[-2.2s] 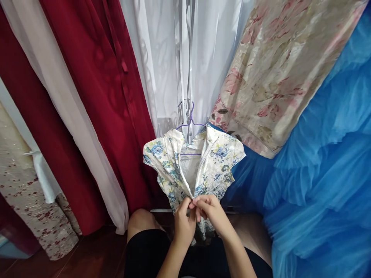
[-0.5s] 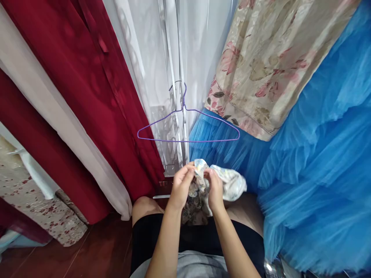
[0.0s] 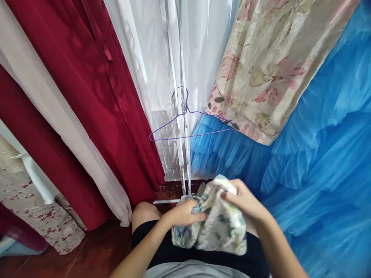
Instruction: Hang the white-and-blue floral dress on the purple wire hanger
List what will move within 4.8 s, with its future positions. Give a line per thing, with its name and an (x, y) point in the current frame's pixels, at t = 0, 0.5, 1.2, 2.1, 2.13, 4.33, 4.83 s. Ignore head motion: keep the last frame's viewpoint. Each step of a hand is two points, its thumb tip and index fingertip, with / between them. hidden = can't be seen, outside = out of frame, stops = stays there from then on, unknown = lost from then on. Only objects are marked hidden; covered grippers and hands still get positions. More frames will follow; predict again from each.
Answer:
white-and-blue floral dress: (212, 222) (220, 170) (193, 170) (191, 168) (191, 168) hidden (175, 173)
purple wire hanger: (189, 124) (189, 124) (189, 124) (185, 119) (185, 120) (177, 122) (177, 122)
left hand: (207, 215)/(205, 213) (199, 173)/(201, 175) (143, 148)/(149, 144) (137, 142)/(145, 136) (137, 141)/(145, 137) unknown
right hand: (221, 193)/(227, 199) (231, 110)/(235, 114) (221, 130)/(216, 129) (221, 129)/(218, 129) (221, 128)/(218, 129) (205, 209)/(194, 211) (187, 173)/(188, 179)

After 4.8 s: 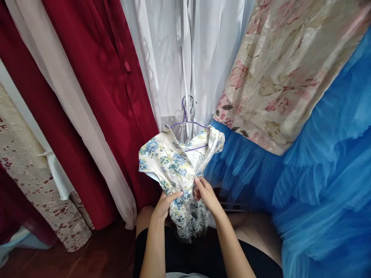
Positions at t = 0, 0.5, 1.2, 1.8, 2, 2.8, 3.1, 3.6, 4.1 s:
white-and-blue floral dress: (183, 178) (183, 179) (186, 175) (184, 170) (185, 171) (191, 178) (195, 182) (186, 165) (195, 207)
left hand: (181, 191)/(178, 180) (182, 199)/(183, 185) (194, 192)/(200, 187) (205, 184)/(208, 186) (212, 188)/(215, 191) (192, 136)/(193, 134) (188, 142)/(196, 137) unknown
right hand: (194, 178)/(195, 184) (192, 183)/(194, 190) (195, 190)/(200, 199) (194, 196)/(198, 202) (200, 192)/(202, 202) (198, 189)/(197, 201) (190, 138)/(188, 149) (187, 171)/(191, 180) (196, 200)/(196, 192)

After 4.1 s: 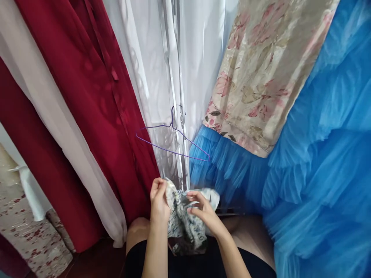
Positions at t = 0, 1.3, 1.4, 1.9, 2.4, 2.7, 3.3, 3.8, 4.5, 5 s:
white-and-blue floral dress: (187, 216) (227, 219) (217, 200) (185, 192) (180, 186) (185, 183) (175, 208) (153, 239) (181, 182) (188, 187)
purple wire hanger: (173, 137) (173, 137) (173, 137) (173, 137) (174, 137) (173, 133) (140, 142) (137, 193) (181, 127) (185, 138)
right hand: (188, 208)/(188, 200) (237, 180)/(236, 180) (231, 156)/(234, 157) (199, 141)/(203, 143) (206, 146)/(205, 149) (217, 133)/(216, 138) (217, 210)/(193, 198) (191, 179)/(187, 158) (216, 149)/(224, 140) (234, 170)/(247, 164)

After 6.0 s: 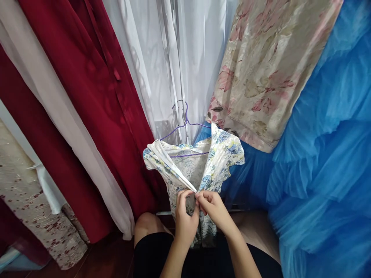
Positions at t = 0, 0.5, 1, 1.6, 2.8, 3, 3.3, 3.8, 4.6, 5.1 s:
left hand: (192, 201)/(190, 194) (198, 203)/(201, 201) (195, 203)/(197, 204) (195, 202)/(193, 196) (194, 198)/(198, 196) (193, 202)/(197, 199) (192, 202)/(195, 201) (188, 187)/(190, 188) (190, 140)/(192, 140) (189, 138)/(193, 138)
right hand: (195, 193)/(200, 207) (194, 196)/(198, 212) (194, 197)/(200, 210) (195, 210)/(198, 209) (198, 211)/(206, 215) (197, 214)/(205, 216) (196, 216)/(206, 218) (194, 215)/(204, 218) (208, 231)/(221, 235) (205, 229)/(215, 234)

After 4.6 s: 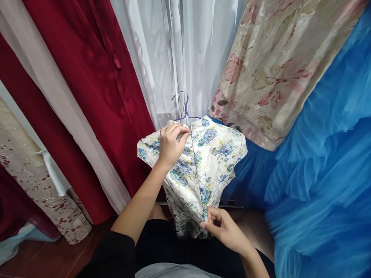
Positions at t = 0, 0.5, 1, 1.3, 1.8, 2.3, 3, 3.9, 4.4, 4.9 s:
white-and-blue floral dress: (194, 171) (193, 172) (186, 174) (185, 174) (187, 173) (185, 163) (203, 172) (179, 215) (194, 227) (215, 215)
left hand: (188, 132)/(189, 133) (185, 130)/(190, 131) (182, 135)/(187, 134) (181, 138)/(187, 129) (181, 136)/(184, 131) (140, 127)/(130, 124) (168, 163)/(163, 163) (181, 177)/(180, 178) (199, 193)/(203, 192) (162, 194)/(161, 194)
right hand: (200, 223)/(213, 228) (197, 221)/(207, 226) (186, 142)/(185, 151) (182, 136)/(184, 147) (182, 136)/(185, 145) (183, 158)/(186, 165) (220, 162)/(216, 168) (186, 197)/(178, 197) (197, 213)/(189, 206) (235, 193)/(231, 187)

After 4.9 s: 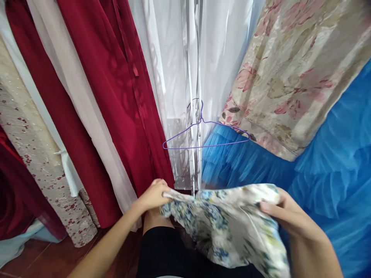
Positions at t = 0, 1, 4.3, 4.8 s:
white-and-blue floral dress: (232, 225) (186, 174) hidden hidden
left hand: (173, 199)/(172, 199) (161, 142)/(155, 146) unknown

